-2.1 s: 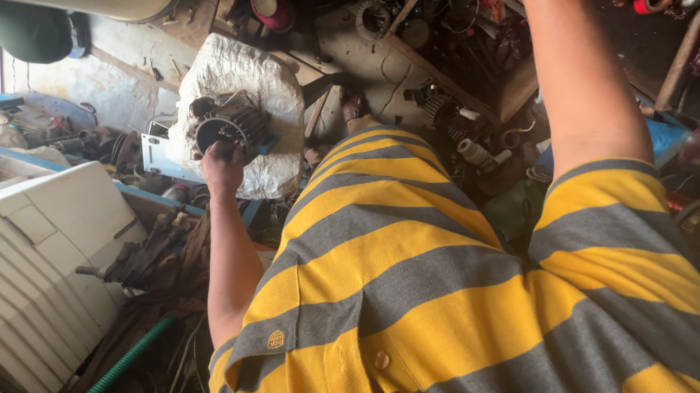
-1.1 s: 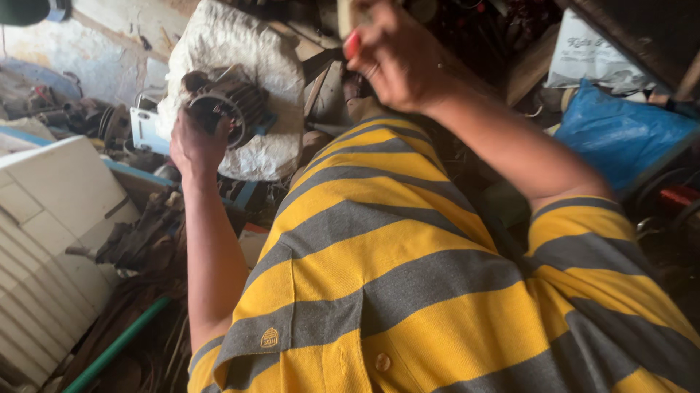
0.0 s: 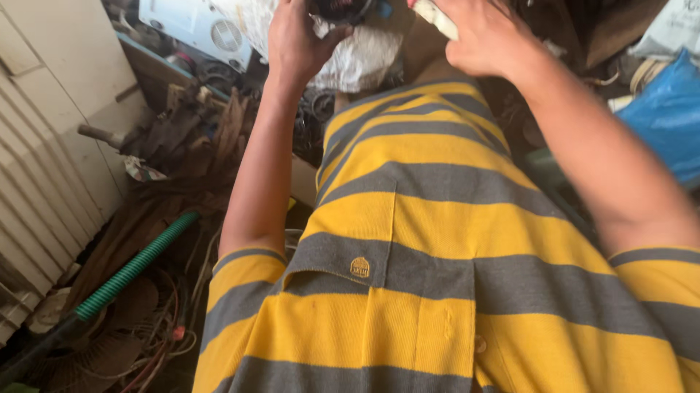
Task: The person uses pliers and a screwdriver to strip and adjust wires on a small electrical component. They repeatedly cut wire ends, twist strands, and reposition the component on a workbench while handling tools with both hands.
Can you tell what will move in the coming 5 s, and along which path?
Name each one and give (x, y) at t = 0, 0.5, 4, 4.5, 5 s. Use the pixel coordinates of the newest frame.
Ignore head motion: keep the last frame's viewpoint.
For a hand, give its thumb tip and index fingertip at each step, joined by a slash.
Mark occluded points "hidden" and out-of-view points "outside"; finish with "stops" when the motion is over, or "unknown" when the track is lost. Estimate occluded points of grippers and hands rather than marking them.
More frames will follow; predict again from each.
ribbed metal motor stator housing: (341, 9) outside outside outside outside
pliers with red and white handles: (432, 15) hidden (572, 17) hidden hidden
left hand: (351, 27)/outside (357, 9)/outside outside outside outside

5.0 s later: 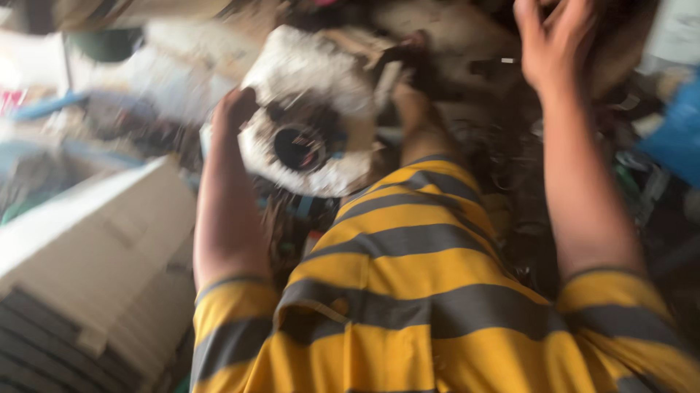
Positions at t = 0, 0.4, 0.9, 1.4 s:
ribbed metal motor stator housing: (301, 136) (310, 139) (311, 168) (316, 190)
left hand: (261, 91)/(260, 102) (290, 99)/(286, 107) (283, 140)/(276, 158) (259, 199)/(280, 205)

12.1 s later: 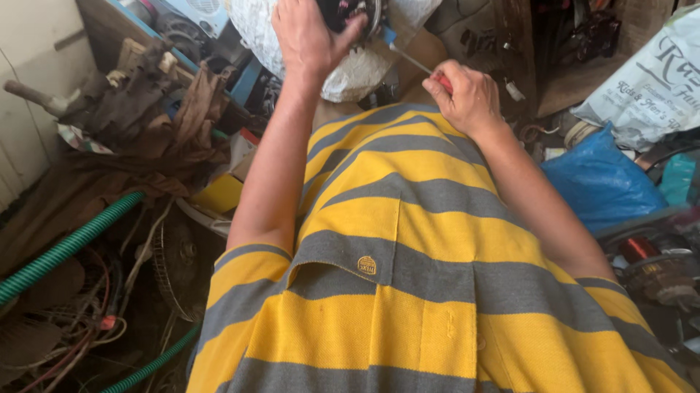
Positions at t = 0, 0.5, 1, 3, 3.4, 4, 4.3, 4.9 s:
ribbed metal motor stator housing: (355, 13) hidden hidden outside outside outside outside outside
pliers with red and white handles: hidden hidden hidden hidden hidden (413, 79) (398, 80) (402, 73)

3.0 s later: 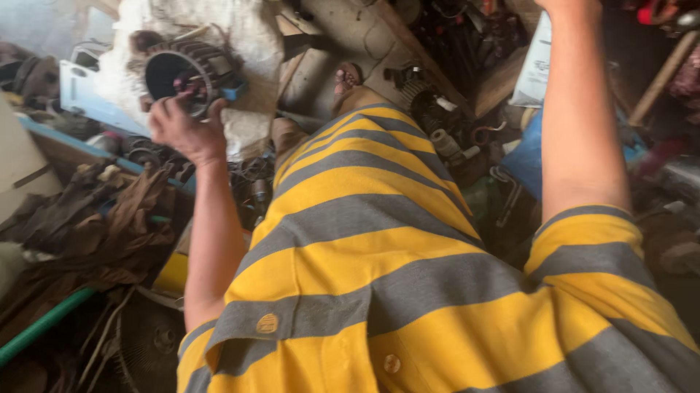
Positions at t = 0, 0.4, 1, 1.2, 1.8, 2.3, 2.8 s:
ribbed metal motor stator housing: (188, 74) (188, 74) (216, 75) (219, 76) (223, 75) (234, 85) (218, 78)
pliers with red and white handles: hidden hidden (302, 121) (292, 126) (296, 120) (298, 121) (311, 96)
copper winding wire bundle: (188, 85) (188, 85) (188, 85) (188, 85) (200, 86) (250, 92) (223, 77)
left hand: (227, 103)/(189, 98) (245, 105)/(206, 94) (262, 115)/(244, 89) (261, 118)/(245, 95) (235, 92)/(208, 78) (203, 47)/(181, 49) (255, 85)/(245, 96)

